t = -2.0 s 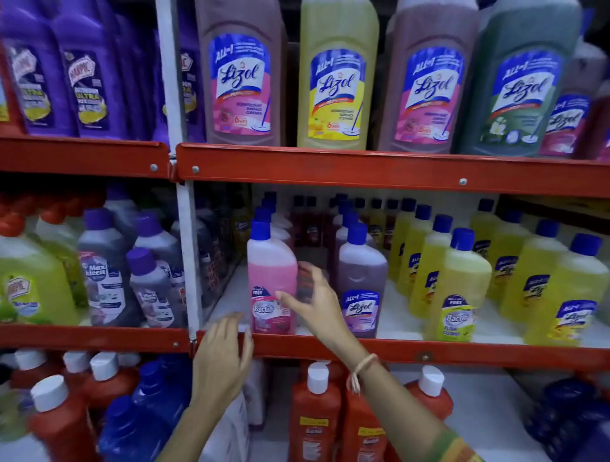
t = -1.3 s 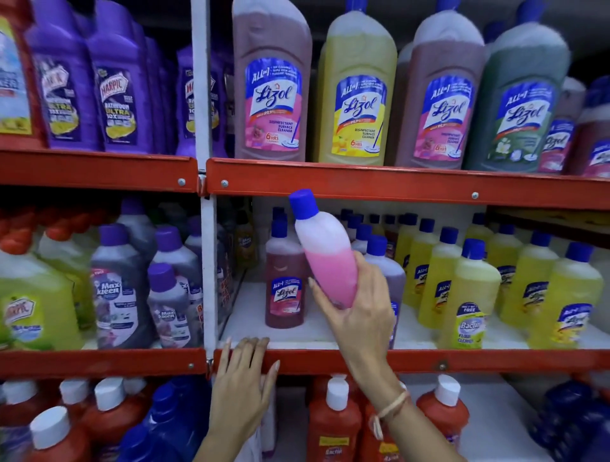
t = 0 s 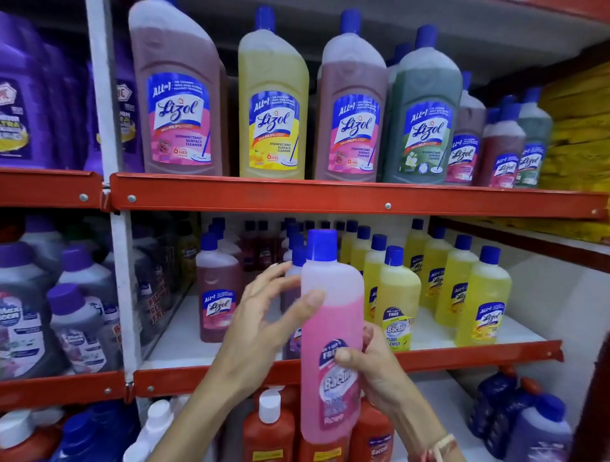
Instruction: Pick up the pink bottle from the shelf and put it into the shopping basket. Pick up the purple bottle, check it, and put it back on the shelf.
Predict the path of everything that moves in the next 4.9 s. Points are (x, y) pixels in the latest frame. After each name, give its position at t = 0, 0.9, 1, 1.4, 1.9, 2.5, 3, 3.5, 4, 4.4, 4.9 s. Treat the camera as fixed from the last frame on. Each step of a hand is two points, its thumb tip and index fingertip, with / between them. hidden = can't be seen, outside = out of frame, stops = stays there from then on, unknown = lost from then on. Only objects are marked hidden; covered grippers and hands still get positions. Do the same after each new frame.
pink Bactin bottle with blue cap: (332, 341) outside outside outside outside hidden hidden hidden hidden hidden hidden
purple Lizol bottle with blue cap: (293, 305) (293, 305) (293, 305) (293, 305) (293, 305) (293, 305) (306, 304) (326, 272) (326, 286) (324, 289) (313, 304)
left hand: (317, 294)/(318, 272) outside outside outside outside (281, 386)/(272, 362) (278, 360)/(256, 343) (277, 362)/(257, 350) (276, 364)/(254, 353) (275, 362)/(256, 348) (276, 364)/(261, 346)
right hand: (337, 373)/(315, 333) outside outside outside outside (330, 355)/(352, 321) (291, 321)/(306, 303) (321, 294)/(350, 270) (316, 309)/(316, 283) (320, 312)/(312, 288) (303, 322)/(306, 303)

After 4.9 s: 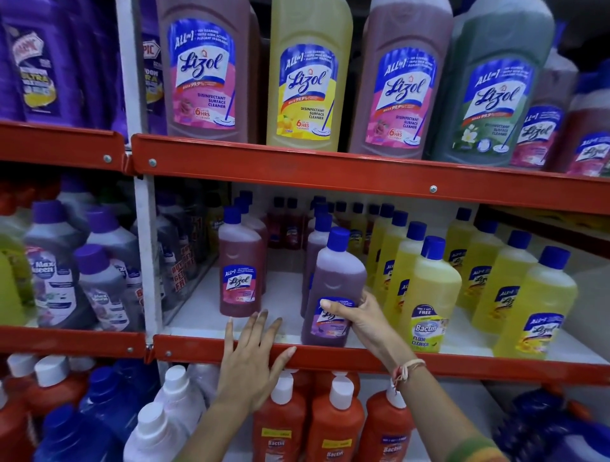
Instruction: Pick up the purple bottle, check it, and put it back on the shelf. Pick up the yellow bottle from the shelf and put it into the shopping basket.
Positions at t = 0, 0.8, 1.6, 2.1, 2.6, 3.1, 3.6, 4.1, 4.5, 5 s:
yellow Bactin bottle with blue cap: (429, 296) (429, 296) (432, 297) (497, 270) (579, 347) (529, 366) outside outside outside outside
left hand: (290, 347)/(277, 326) (319, 344)/(309, 321) (395, 362)/(390, 344) (395, 362)/(389, 345) (398, 364)/(385, 350) (448, 305)/(469, 308) outside/(456, 424) outside outside outside
right hand: (322, 309)/(328, 288) (361, 306)/(370, 286) (412, 317)/(421, 298) (458, 303)/(499, 271) (569, 367)/(491, 319) (522, 387)/(462, 338) outside/(451, 448) outside outside outside

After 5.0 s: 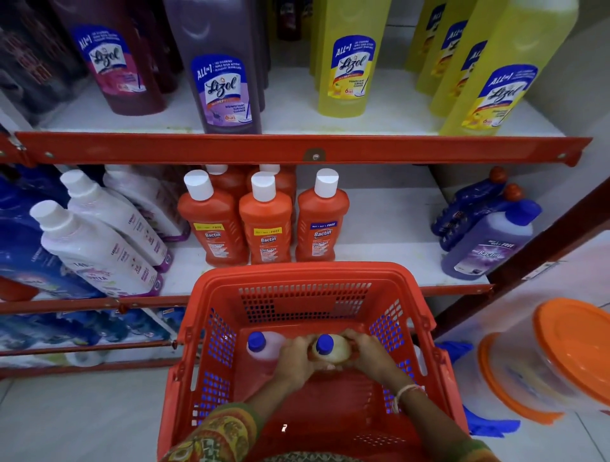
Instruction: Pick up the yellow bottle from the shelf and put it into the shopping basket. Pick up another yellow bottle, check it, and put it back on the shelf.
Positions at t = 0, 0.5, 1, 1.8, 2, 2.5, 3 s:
yellow Lizol bottle with blue cap: (514, 59) (514, 59) (514, 59) (484, 1) outside outside (531, 19)
left hand: (334, 373)/(324, 341) (334, 264)/(334, 240) (356, 119)/(353, 102) (348, 129)/(333, 130) (346, 131)/(331, 135) stops
right hand: (340, 370)/(336, 341) (383, 239)/(384, 217) (503, 70)/(573, 36) (456, 29)/outside (453, 16)/outside outside (508, 31)/(514, 18)

